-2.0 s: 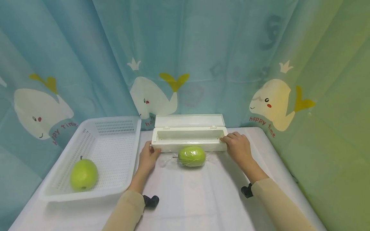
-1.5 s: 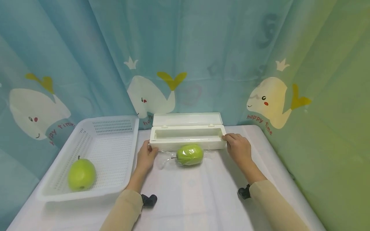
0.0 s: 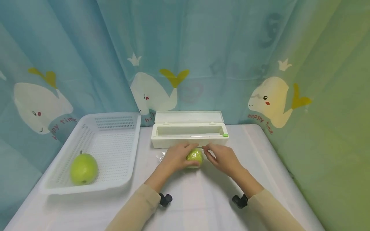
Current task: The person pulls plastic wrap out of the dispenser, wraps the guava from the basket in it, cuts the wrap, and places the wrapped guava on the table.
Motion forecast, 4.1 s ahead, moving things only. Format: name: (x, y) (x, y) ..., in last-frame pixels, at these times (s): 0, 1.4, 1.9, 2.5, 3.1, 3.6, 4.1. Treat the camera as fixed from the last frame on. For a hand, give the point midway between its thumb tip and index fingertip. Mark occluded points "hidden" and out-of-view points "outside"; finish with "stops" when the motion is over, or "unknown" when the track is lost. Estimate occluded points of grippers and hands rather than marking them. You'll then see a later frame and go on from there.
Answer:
green guava in plastic wrap: (192, 158) (190, 151) stops
left hand: (199, 155) (190, 144) (193, 148) (191, 150) stops
right hand: (205, 152) (185, 173) (196, 173) (196, 157) (193, 163) (194, 166) (194, 153)

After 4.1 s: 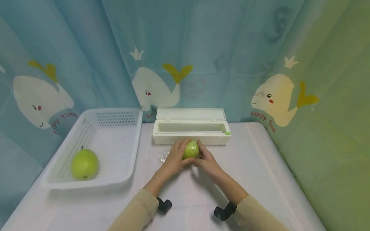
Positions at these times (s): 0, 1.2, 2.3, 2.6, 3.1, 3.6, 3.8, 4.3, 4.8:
green guava in plastic wrap: (190, 150) (191, 150) (195, 159) (193, 160) (194, 161) (196, 160) (198, 160) (203, 162) (211, 168)
left hand: (193, 150) (193, 149) (195, 155) (186, 145) (184, 145) (184, 144) (186, 143) (201, 148) (213, 155)
right hand: (196, 151) (197, 156) (197, 156) (197, 162) (198, 164) (199, 164) (200, 164) (204, 164) (214, 164)

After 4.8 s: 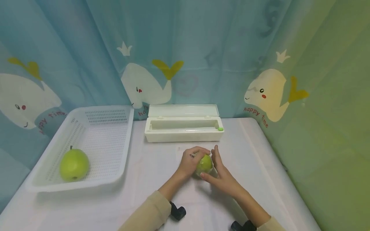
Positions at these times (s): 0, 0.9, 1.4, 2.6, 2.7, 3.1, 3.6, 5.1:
green guava in plastic wrap: (204, 165) (205, 166) (205, 164) (203, 160) (202, 159) (193, 153) (193, 155) (213, 157)
left hand: (206, 152) (209, 153) (207, 149) (192, 147) (193, 148) (184, 142) (186, 144) (206, 153)
right hand: (207, 161) (200, 165) (198, 162) (202, 158) (203, 154) (201, 152) (201, 154) (223, 153)

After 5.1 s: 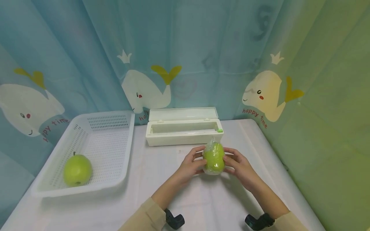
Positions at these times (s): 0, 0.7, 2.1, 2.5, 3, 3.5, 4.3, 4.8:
green guava in plastic wrap: (213, 158) (225, 157) (239, 152) (240, 152) (238, 150) (236, 151) (232, 153) (232, 153)
left hand: (206, 155) (219, 155) (231, 154) (233, 155) (234, 157) (212, 148) (161, 137) (161, 139)
right hand: (223, 153) (236, 152) (247, 147) (248, 146) (250, 144) (245, 142) (216, 133) (218, 130)

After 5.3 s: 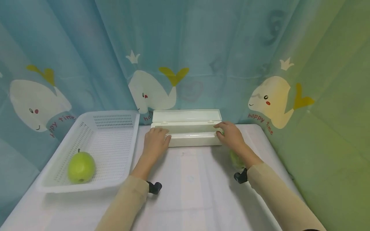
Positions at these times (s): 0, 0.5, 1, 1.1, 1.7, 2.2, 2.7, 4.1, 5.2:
clear plastic wrap sheet: (190, 135) (188, 135) (188, 134) (188, 134) (187, 133) (187, 133) (186, 131) (187, 128) (188, 126)
left hand: (168, 134) (169, 135) (169, 134) (168, 133) (166, 134) (162, 131) (164, 129) (161, 123) (162, 119)
right hand: (216, 130) (206, 133) (207, 133) (206, 132) (208, 133) (207, 134) (209, 130) (211, 124) (213, 118)

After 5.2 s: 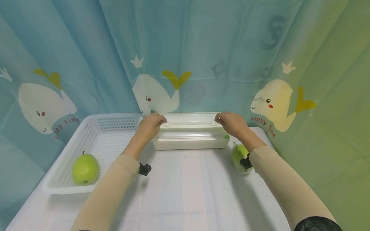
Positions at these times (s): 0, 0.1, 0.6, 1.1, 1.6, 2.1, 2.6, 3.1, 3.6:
clear plastic wrap sheet: (191, 128) (191, 128) (190, 127) (191, 126) (191, 124) (191, 123) (191, 121) stops
left hand: (165, 122) (164, 121) (163, 121) (163, 118) (162, 115) (162, 113) (162, 109) (161, 108) (160, 105)
right hand: (216, 121) (216, 121) (216, 118) (217, 116) (217, 113) (219, 113) (221, 109) (222, 107) (223, 103)

